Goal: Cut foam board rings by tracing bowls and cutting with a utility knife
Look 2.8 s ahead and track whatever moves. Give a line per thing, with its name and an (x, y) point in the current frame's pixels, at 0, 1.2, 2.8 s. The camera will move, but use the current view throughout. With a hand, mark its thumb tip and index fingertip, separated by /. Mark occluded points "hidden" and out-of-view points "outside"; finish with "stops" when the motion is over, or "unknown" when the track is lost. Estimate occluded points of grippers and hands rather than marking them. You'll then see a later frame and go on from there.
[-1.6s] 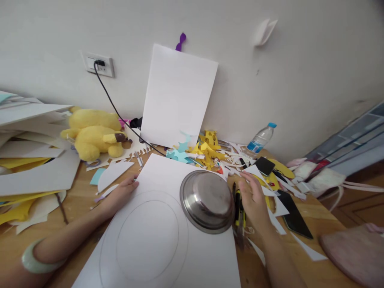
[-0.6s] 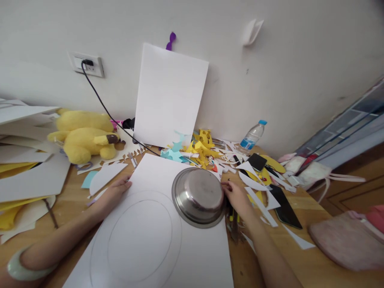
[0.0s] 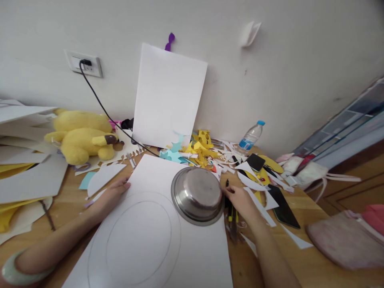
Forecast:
right hand: (223, 187)/(223, 193) (219, 182)/(219, 187) (205, 213)/(208, 177)

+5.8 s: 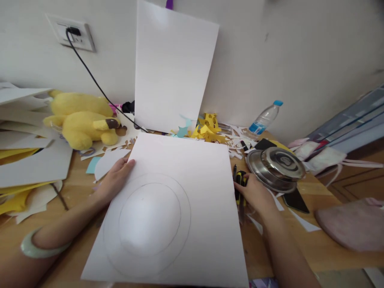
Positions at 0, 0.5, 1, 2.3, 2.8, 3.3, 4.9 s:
white foam board with traced circles: (174, 202) (173, 190) (173, 189) (170, 194) stops
black and yellow utility knife: (241, 187) (239, 189) (247, 173) (202, 190) (202, 186) (201, 184) (205, 188)
right hand: (231, 179)/(243, 177) (233, 180)/(236, 183) (255, 151)/(250, 157) (199, 172)/(199, 171) (198, 171)/(196, 170) (196, 172)/(196, 171) (192, 189)/(199, 182)

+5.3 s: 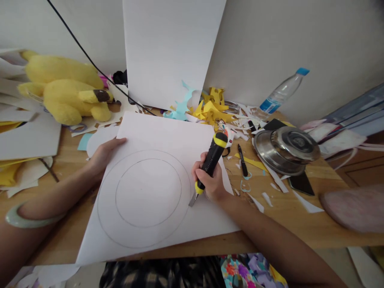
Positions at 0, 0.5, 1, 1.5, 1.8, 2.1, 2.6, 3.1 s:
right hand: (195, 171)/(203, 162) (199, 164)/(205, 158) (196, 165)/(202, 160) (194, 167)/(203, 161) (193, 168)/(202, 161) (192, 168)/(202, 161) (192, 170)/(202, 162) (198, 160)/(203, 156)

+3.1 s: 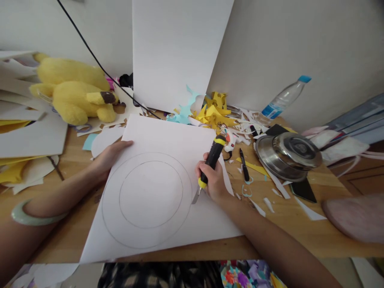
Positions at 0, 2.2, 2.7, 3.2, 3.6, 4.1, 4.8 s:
right hand: (200, 163)/(206, 159) (196, 168)/(204, 162) (195, 172)/(204, 165) (193, 175)/(202, 167) (193, 174)/(202, 166) (193, 172)/(201, 165) (193, 168)/(198, 162)

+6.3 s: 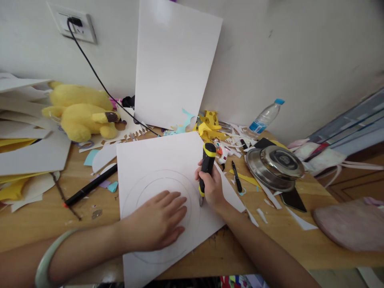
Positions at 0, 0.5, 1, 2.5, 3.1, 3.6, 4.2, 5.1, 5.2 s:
white foam board with traced circles: (170, 195) (170, 195) (170, 195) (170, 195) (170, 195) (170, 195) (170, 195) (165, 202) (165, 201)
black and yellow utility knife: (206, 170) (201, 168) (197, 168) (192, 167) (189, 163) (188, 163) (185, 162) (187, 170) (188, 169)
left hand: (182, 226)/(187, 210) (191, 251)/(199, 218) (190, 253)/(198, 218) (189, 254)/(198, 218) (190, 264)/(197, 219) (186, 264)/(197, 220) (184, 265)/(196, 221) (185, 271)/(189, 231) (189, 264)/(191, 223)
right hand: (201, 171)/(200, 166) (195, 168)/(196, 164) (192, 167)/(192, 164) (187, 164)/(187, 162) (185, 163)/(184, 161) (183, 162)/(183, 159) (180, 161)/(180, 158) (181, 168)/(181, 166) (182, 165)/(182, 165)

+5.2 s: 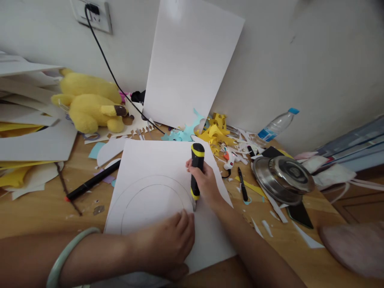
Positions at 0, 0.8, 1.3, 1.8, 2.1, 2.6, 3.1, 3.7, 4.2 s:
black and yellow utility knife: (196, 172) (196, 171) (192, 170) (188, 167) (185, 166) (181, 163) (178, 162) (173, 160) (176, 160)
left hand: (190, 273)/(194, 229) (187, 281)/(191, 233) (181, 282)/(182, 241) (181, 285)/(181, 242) (181, 286)/(181, 244) outside/(179, 245) outside/(182, 244) (176, 285)/(182, 242) outside/(187, 240)
right hand: (190, 168)/(190, 167) (188, 164)/(191, 168) (184, 162)/(188, 166) (181, 160)/(185, 164) (177, 160)/(182, 163) (172, 159)/(176, 161) (169, 157)/(173, 160) (162, 156)/(166, 157) (166, 155)/(170, 157)

